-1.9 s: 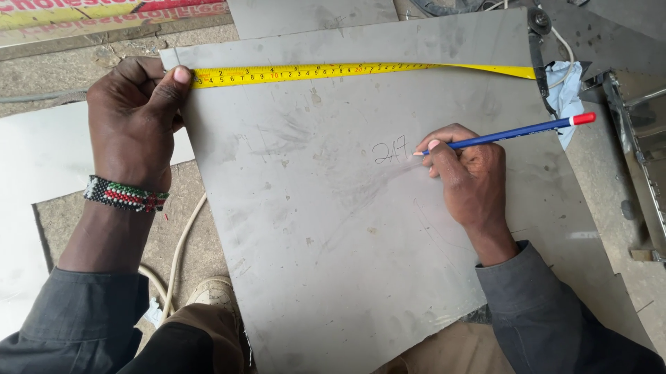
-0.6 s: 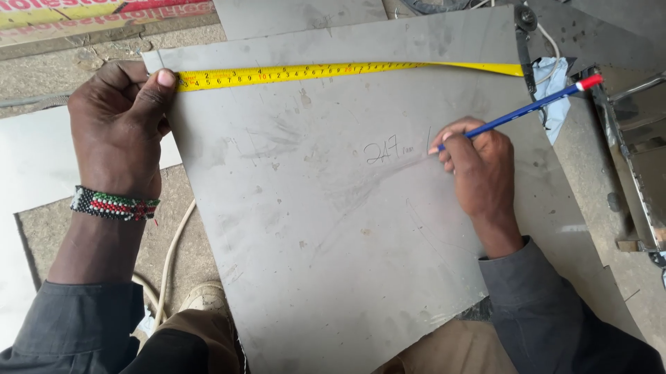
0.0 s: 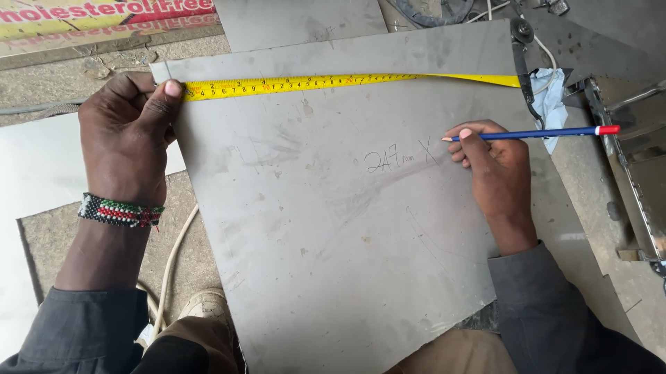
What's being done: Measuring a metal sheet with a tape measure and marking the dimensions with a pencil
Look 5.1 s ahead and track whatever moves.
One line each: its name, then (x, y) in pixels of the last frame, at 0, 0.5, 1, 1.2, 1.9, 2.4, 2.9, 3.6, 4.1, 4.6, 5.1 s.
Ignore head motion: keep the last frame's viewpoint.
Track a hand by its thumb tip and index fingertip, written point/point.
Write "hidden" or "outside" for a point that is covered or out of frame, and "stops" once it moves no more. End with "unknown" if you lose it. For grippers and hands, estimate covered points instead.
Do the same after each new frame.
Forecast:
blue pencil with red end: (532, 134) (540, 125) (548, 129) (560, 127) (575, 136) (579, 131) (584, 131) (542, 127) (355, 94) (338, 86) (453, 90)
yellow tape measure: (349, 80) (348, 81) (349, 82) (347, 80) (336, 81) (336, 82) (341, 81) (337, 80) (331, 72) (315, 61) (327, 72)
left hand: (176, 83)/(170, 92) (176, 83)/(165, 95) (177, 84)/(166, 94) (177, 83)/(165, 94) (164, 89)/(141, 99) (167, 85)/(148, 97) (171, 86)/(160, 92) (172, 84)/(161, 100) (158, 83)/(173, 66) (152, 78)/(155, 76) (157, 76)/(160, 81)
right hand: (465, 130)/(447, 139) (476, 134)/(459, 145) (486, 119)/(471, 130) (497, 137)/(476, 147) (516, 126)/(497, 135) (520, 134)/(496, 142) (521, 136)/(499, 143) (478, 87)/(457, 93) (347, 64)/(332, 58) (350, 60)/(316, 48) (379, 73)/(359, 75)

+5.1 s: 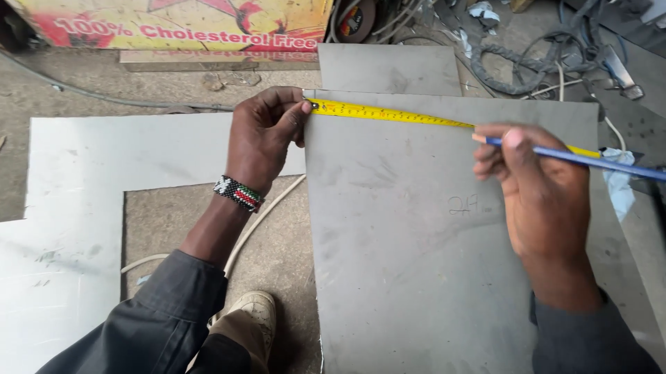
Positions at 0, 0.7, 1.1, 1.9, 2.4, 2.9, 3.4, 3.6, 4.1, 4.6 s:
blue pencil with red end: (578, 158) (481, 130) (401, 120) (383, 136) (383, 136) (414, 131) (407, 123) (397, 125) (389, 140) (383, 129)
yellow tape measure: (447, 123) (380, 113) (435, 122) (427, 121) (430, 121) (419, 117) (387, 93) (384, 97) (432, 114) (425, 114)
left hand: (309, 103)/(308, 107) (306, 104)/(306, 102) (303, 101)/(306, 92) (304, 101)/(306, 92) (304, 106)/(307, 95) (303, 107)/(306, 96) (303, 98)/(309, 91) (302, 101)/(298, 80) (309, 99)/(315, 86) (309, 100)/(316, 86)
right hand: (512, 134)/(481, 131) (389, 120)/(385, 108) (334, 103)/(330, 92) (333, 115)/(329, 110) (333, 115)/(327, 112) (379, 113)/(378, 93) (401, 95)/(387, 84) (397, 87)/(383, 83) (335, 113)/(318, 101) (331, 112)/(325, 111)

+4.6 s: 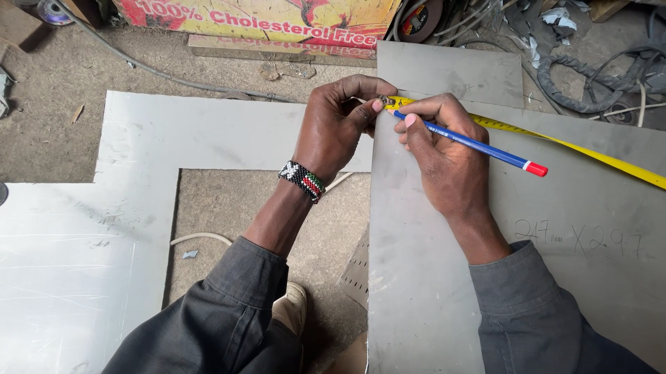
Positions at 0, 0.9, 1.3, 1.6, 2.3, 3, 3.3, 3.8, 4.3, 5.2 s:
blue pencil with red end: (467, 141) (472, 137) (516, 129) (481, 137) (487, 139) (494, 138) (491, 139) (489, 136) (499, 137) (492, 136)
yellow tape measure: (515, 129) (516, 130) (543, 136) (524, 132) (526, 131) (524, 132) (523, 132) (525, 132) stops
right hand: (413, 118)/(405, 115) (417, 113)/(399, 110) (443, 112)/(426, 123) (429, 109)/(412, 108) (434, 112)/(417, 112) (444, 110)/(424, 117) (442, 112)/(422, 115) (435, 110)/(418, 114) (446, 107)/(422, 113) (436, 107)/(418, 115)

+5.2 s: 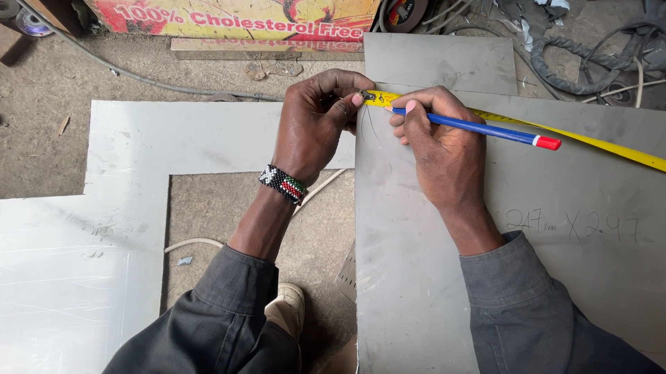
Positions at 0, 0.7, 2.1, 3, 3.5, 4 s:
blue pencil with red end: (472, 127) (476, 121) outside outside outside outside
yellow tape measure: (510, 121) (511, 121) (541, 128) outside outside (605, 68)
left hand: (362, 95)/(372, 90) (361, 94)/(373, 90) (371, 95)/(376, 94) outside unknown
right hand: (413, 100)/(397, 108) (415, 95)/(400, 106) outside outside outside outside

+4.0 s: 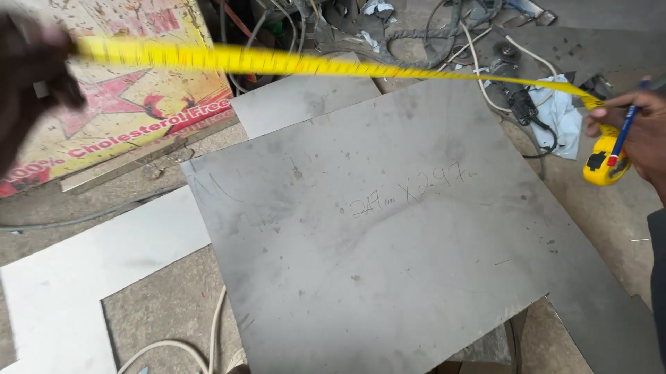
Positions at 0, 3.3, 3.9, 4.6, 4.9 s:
blue pencil with red end: (628, 124) (446, 101) (415, 97) stops
yellow tape measure: (349, 69) (299, 127) (287, 130) stops
left hand: (80, 63)/(76, 78) (167, 171)/(181, 159) (156, 169)/(183, 158) (164, 171)/(185, 151) (166, 171)/(185, 158)
right hand: (592, 108)/(598, 108) (418, 92)/(420, 67) (388, 92)/(389, 91) stops

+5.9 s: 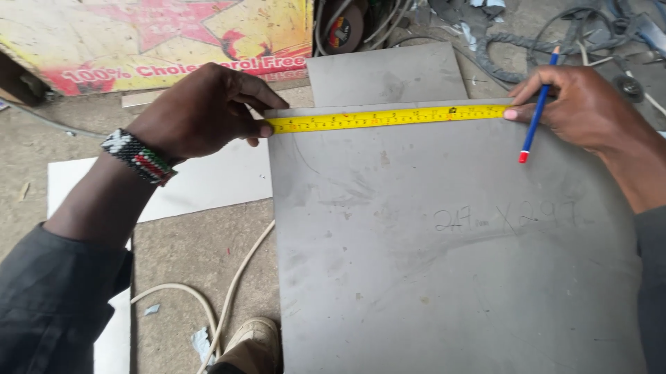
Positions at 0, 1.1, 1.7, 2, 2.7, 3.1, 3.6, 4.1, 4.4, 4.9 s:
blue pencil with red end: (540, 105) (543, 107) (545, 108) (542, 111) (548, 108) outside (643, 134) (627, 129) (623, 128) (619, 131)
yellow tape measure: (390, 117) (394, 119) (481, 116) (494, 116) (501, 114) (532, 113) (520, 115) (515, 115) stops
left hand: (267, 131)/(283, 116) (271, 136)/(279, 116) (462, 113)/(465, 89) (478, 126)/(485, 99) (488, 124)/(492, 112) stops
right hand: (505, 115)/(517, 110) (506, 118)/(521, 114) (508, 119)/(521, 110) (512, 117)/(522, 111) (517, 114)/(525, 110) outside (565, 117)/(565, 117) (566, 116)/(553, 123) (562, 116)/(551, 120) (556, 119)/(544, 120)

